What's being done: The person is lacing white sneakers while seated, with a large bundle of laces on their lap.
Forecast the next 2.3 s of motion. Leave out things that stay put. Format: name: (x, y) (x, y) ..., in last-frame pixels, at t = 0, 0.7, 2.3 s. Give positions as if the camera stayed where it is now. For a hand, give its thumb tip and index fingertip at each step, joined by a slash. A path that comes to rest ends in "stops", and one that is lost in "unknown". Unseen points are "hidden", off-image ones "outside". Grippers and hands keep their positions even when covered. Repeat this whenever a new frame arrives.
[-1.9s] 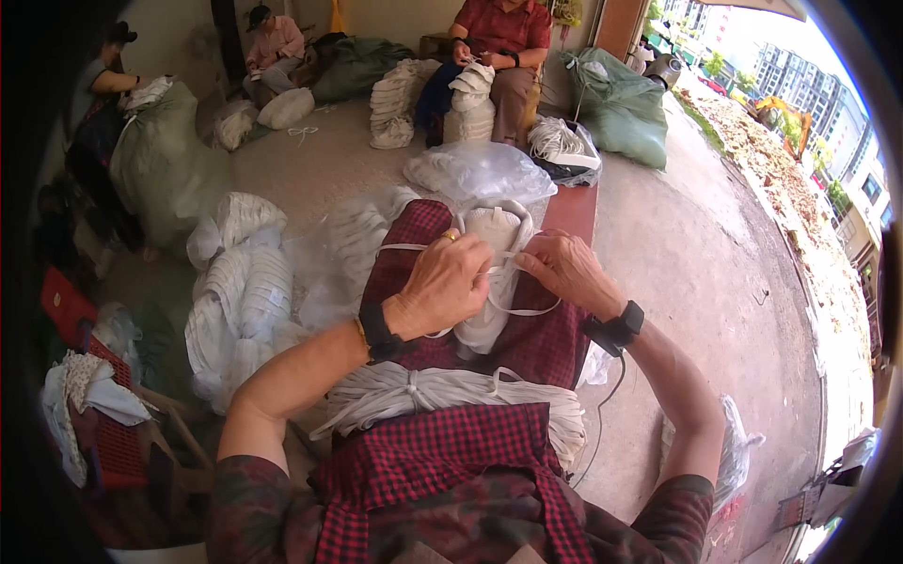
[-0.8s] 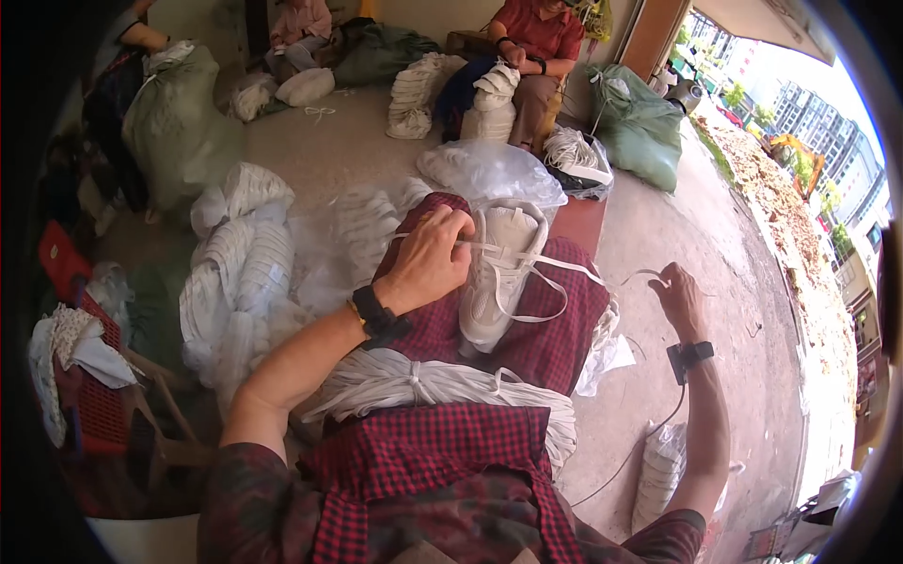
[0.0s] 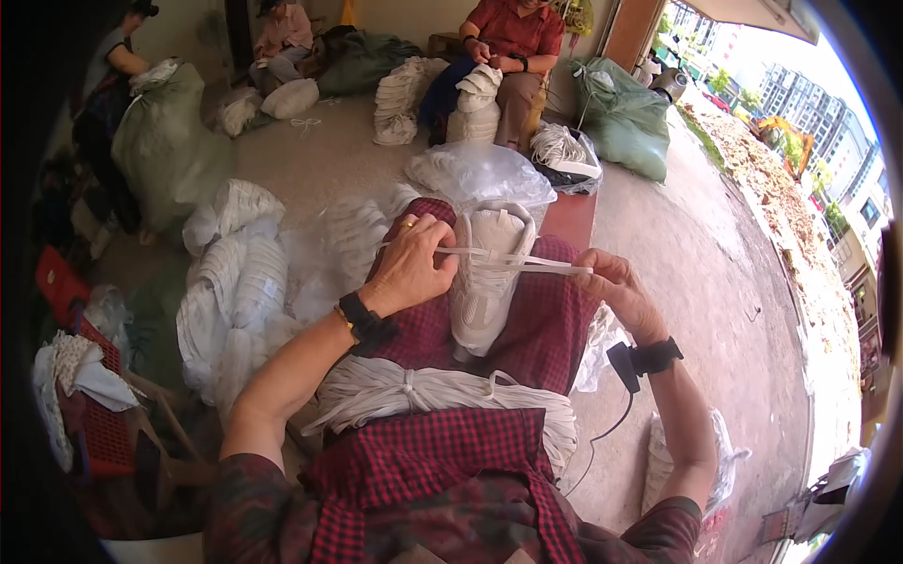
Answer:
white shoelace: (497, 259) (470, 255) (495, 257)
left hand: (446, 257)/(444, 247) (267, 210)/(264, 212) unknown
right hand: (579, 278)/(583, 291) (529, 286)/(520, 264) unknown

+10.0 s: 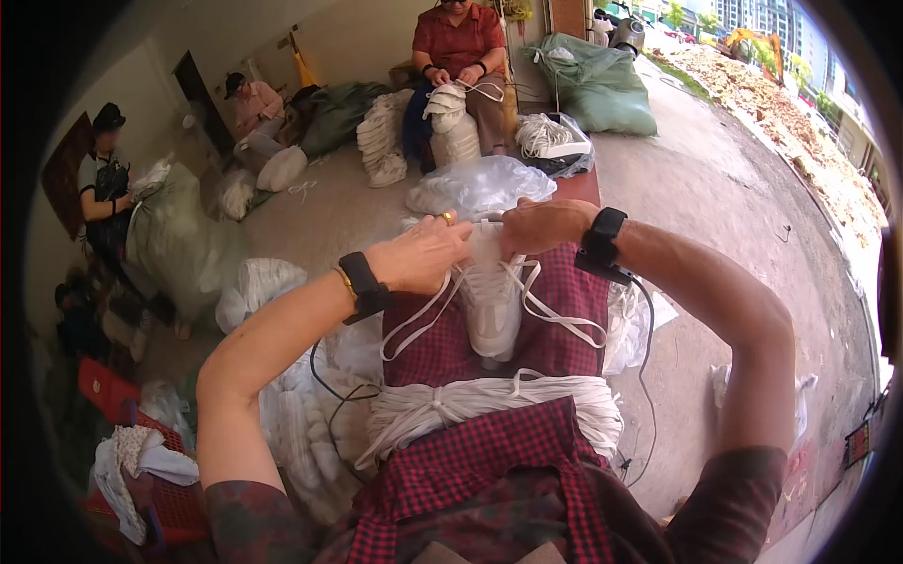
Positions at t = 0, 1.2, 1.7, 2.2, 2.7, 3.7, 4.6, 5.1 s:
white shoelace: (490, 279) (476, 268) (478, 256) (486, 251) (483, 257) stops
left hand: (439, 262)/(452, 262) (431, 5)/(429, 25) (328, 49)/(348, 51) (291, 199)/(297, 194) (442, 253)/(443, 231) (441, 262)/(425, 250) (213, 253)/(214, 248) (352, 231)/(361, 220)
right hand: (516, 254)/(516, 255) outside (547, 130)/(533, 160) (658, 143)/(636, 152) (535, 253)/(524, 229) (549, 244)/(549, 242) (745, 140)/(746, 139) (550, 228)/(553, 228)

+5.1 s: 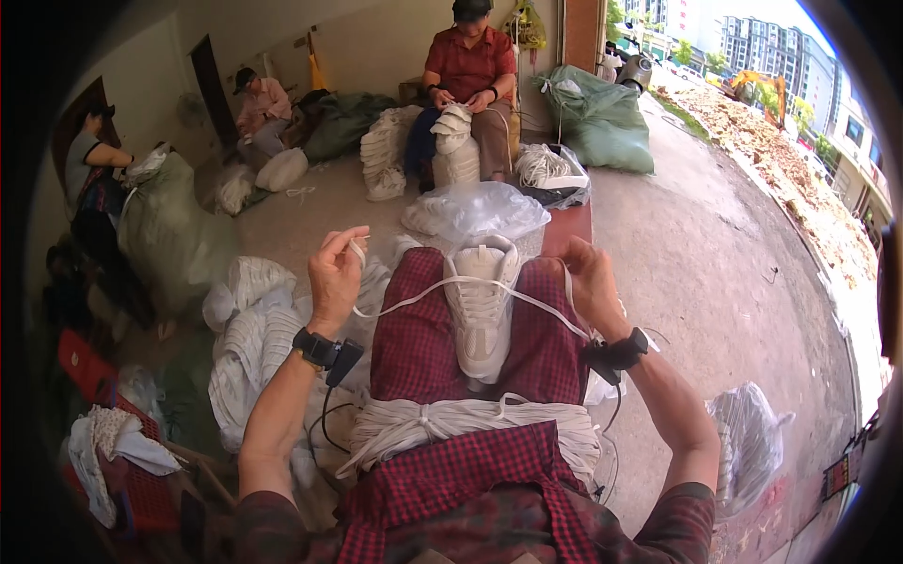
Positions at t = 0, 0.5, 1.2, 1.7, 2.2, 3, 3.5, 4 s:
white shoelace: (481, 283) (480, 286) (480, 293) (484, 288) (474, 306) (487, 299) (488, 294) (474, 282)
left hand: (356, 242)/(365, 232) (436, 283)/(441, 275) (444, 284)/(445, 278) (452, 280)/(452, 277) (434, 280)/(449, 269) (456, 277)/(454, 270) (462, 275)/(456, 275) (506, 68)/(518, 86)
right hand: (547, 260)/(551, 260) (517, 291)/(520, 283) (511, 284)/(511, 277) (523, 281)/(505, 267) (502, 282)/(488, 271) (521, 274)/(502, 286) (487, 234)/(493, 237) (510, 17)/(501, 47)

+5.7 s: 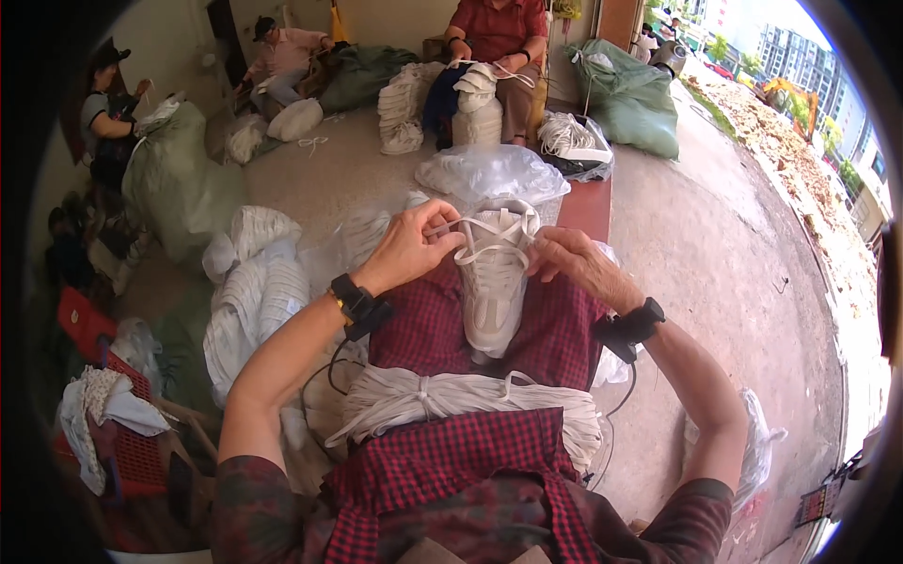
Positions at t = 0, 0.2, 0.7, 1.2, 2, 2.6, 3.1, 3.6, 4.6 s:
left hand: (464, 245)/(454, 221) (436, 235)/(439, 218) (386, 224)/(392, 210) (355, 216)/(359, 203) (442, 180)/(451, 174) (500, 238)/(509, 236) (503, 238)/(510, 234) (493, 242)/(503, 236) (362, 209)/(367, 198)
right hand: (540, 236)/(532, 259) (576, 254)/(570, 270) (636, 242)/(634, 239) (649, 244)/(645, 238) (552, 233)/(549, 231) (541, 252)/(537, 244) (542, 250)/(535, 243) (518, 244)/(517, 233) (551, 249)/(526, 237)

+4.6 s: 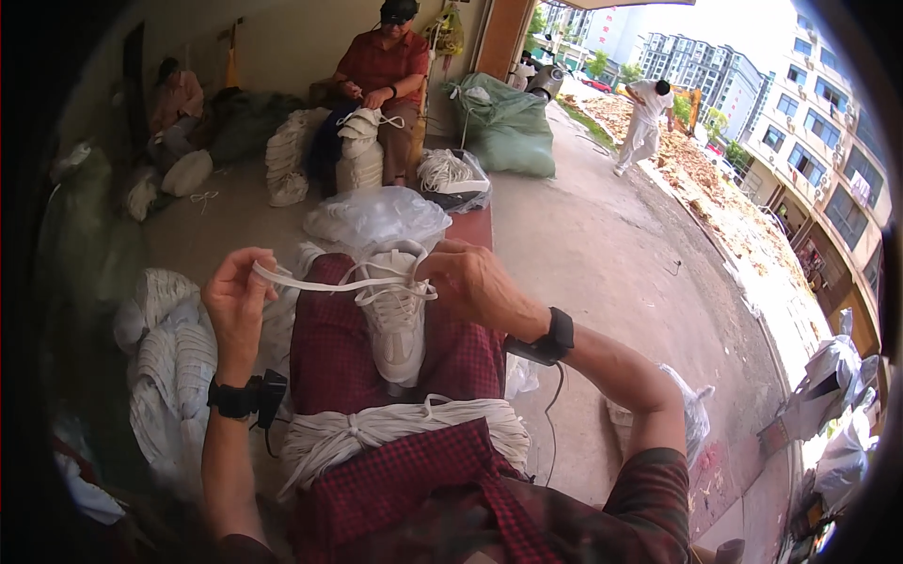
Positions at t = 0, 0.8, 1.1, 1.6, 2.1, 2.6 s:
white shoelace: (388, 286) (378, 302) (375, 303) (382, 315) (390, 284) (383, 290)
left hand: (271, 262)/(275, 251) (363, 282)/(358, 281) (362, 284)/(356, 282) (373, 287)/(365, 283) (356, 287)/(353, 279) (330, 232)/(340, 205)
right hand: (446, 279)/(422, 273) (393, 271)/(379, 258) (388, 277)/(373, 264) (380, 271)/(372, 259) (442, 259)/(436, 249) (388, 264)/(390, 252)

